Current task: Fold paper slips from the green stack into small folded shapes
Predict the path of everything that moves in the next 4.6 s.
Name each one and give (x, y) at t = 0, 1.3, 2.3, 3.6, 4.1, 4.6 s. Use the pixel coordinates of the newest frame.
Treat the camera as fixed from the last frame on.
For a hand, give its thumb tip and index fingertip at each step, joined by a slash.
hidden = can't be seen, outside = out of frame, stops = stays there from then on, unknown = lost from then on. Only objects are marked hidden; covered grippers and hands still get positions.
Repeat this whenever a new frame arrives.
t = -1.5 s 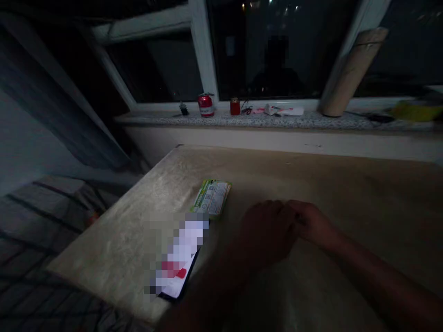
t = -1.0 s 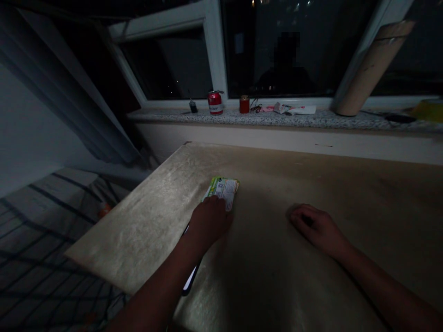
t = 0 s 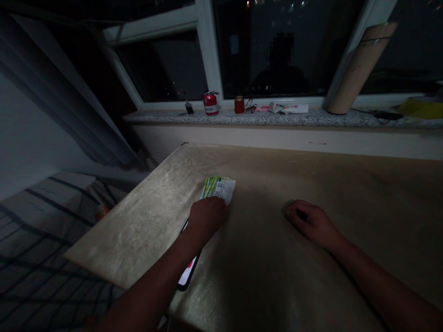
green and white printed paper slip: (221, 192) (297, 218) (309, 225) (315, 222) (321, 225) (323, 231)
left hand: (225, 207)/(220, 211) (330, 258)/(320, 253) (303, 246)/(302, 241) (305, 230)/(303, 231) (316, 239)/(312, 234) (306, 230)/(292, 214)
right hand: (287, 212)/(287, 217) (317, 247)/(305, 235) (325, 244)/(316, 241) (328, 231)/(325, 217) (328, 230)/(324, 206) (326, 233)/(317, 217)

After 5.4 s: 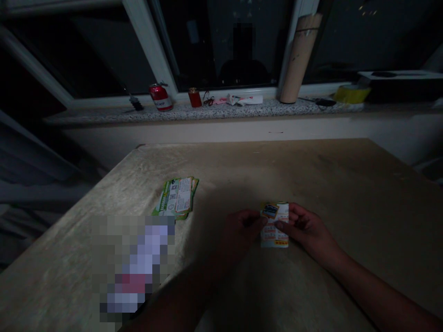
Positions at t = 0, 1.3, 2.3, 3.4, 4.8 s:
green and white printed paper slip: (275, 225) (276, 226) (279, 232) (269, 235) (269, 237)
left hand: (267, 218)/(268, 220) (264, 218)/(265, 219) (268, 224)/(268, 225) (257, 221)/(258, 223) (257, 232)/(262, 216)
right hand: (278, 224)/(275, 213) (277, 224)/(275, 214) (279, 223)/(278, 223) (270, 222)/(272, 207) (268, 226)/(268, 217)

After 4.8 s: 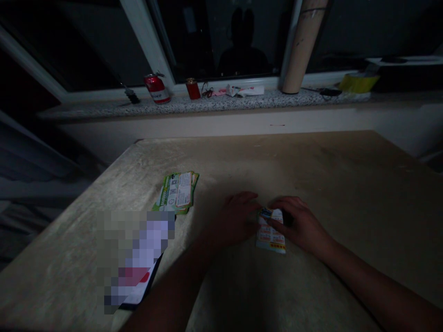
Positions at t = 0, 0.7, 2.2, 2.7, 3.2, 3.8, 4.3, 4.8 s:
left hand: (258, 226)/(263, 210) (260, 234)/(262, 210) (259, 245)/(260, 210) stops
right hand: (270, 220)/(269, 210) (270, 219)/(269, 210) (270, 220)/(269, 211) (271, 223)/(270, 211) (271, 223)/(270, 211) (271, 223)/(270, 212) (278, 225)/(276, 210) (280, 224)/(278, 206)

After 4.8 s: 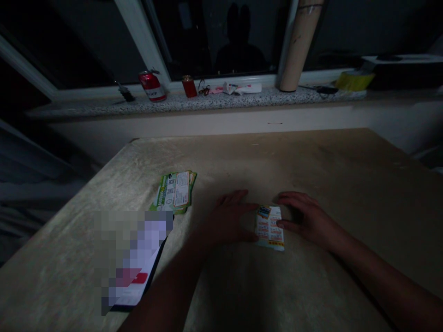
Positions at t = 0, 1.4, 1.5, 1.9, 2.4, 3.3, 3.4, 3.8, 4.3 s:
green and white printed paper slip: (270, 228) (269, 228) (270, 228) (270, 228) (270, 228) (269, 229) (269, 228) (270, 229) (265, 216)
left hand: (256, 244)/(259, 207) (256, 243)/(259, 207) (256, 243)/(259, 208) (256, 245)/(259, 207) (255, 244)/(259, 207) (259, 239)/(256, 204) (261, 234)/(260, 203) (270, 261)/(273, 219) (264, 212)/(268, 218)
right hand: (279, 222)/(276, 204) (285, 247)/(279, 222) (285, 247)/(281, 220) (280, 222)/(288, 211) (281, 207)/(287, 204) (282, 208)/(284, 207) (283, 208)/(283, 207) (285, 214)/(280, 211) (281, 217)/(277, 218)

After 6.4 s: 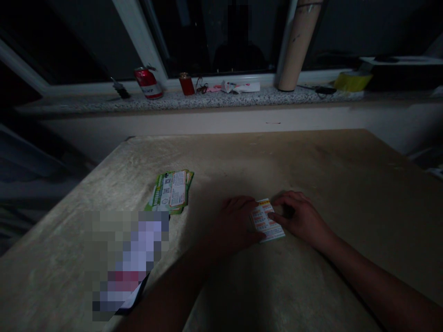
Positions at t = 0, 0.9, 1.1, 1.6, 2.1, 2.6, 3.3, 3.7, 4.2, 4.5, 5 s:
green and white printed paper slip: (267, 219) (267, 220) (268, 224) (273, 220) (273, 223) (275, 223) stops
left hand: (263, 240)/(261, 206) (263, 240)/(257, 204) (262, 242)/(260, 203) (268, 214)/(267, 216) (270, 216)/(269, 219) (270, 217)/(270, 218) (268, 214)/(269, 214) stops
right hand: (271, 214)/(273, 207) (266, 215)/(267, 199) (268, 213)/(269, 203) (279, 212)/(278, 201) (276, 215)/(274, 213) stops

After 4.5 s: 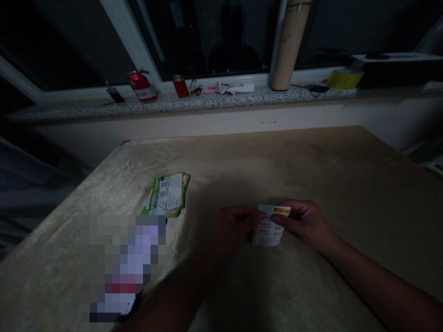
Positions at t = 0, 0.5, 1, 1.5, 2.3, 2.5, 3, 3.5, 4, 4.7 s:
left hand: (264, 214)/(266, 215) (264, 213)/(266, 215) (263, 215)/(264, 216) (263, 216)/(263, 216) (261, 210)/(262, 214) (260, 210)/(261, 213) (256, 210)/(257, 214) (258, 214)/(255, 217) stops
right hand: (272, 218)/(271, 216) (272, 218)/(271, 215) (271, 219)/(271, 218) (271, 218)/(271, 216) (271, 218)/(268, 194) (271, 217)/(268, 193) (270, 213)/(271, 193) (263, 217)/(264, 198) (265, 219)/(263, 198) (277, 221)/(270, 201)

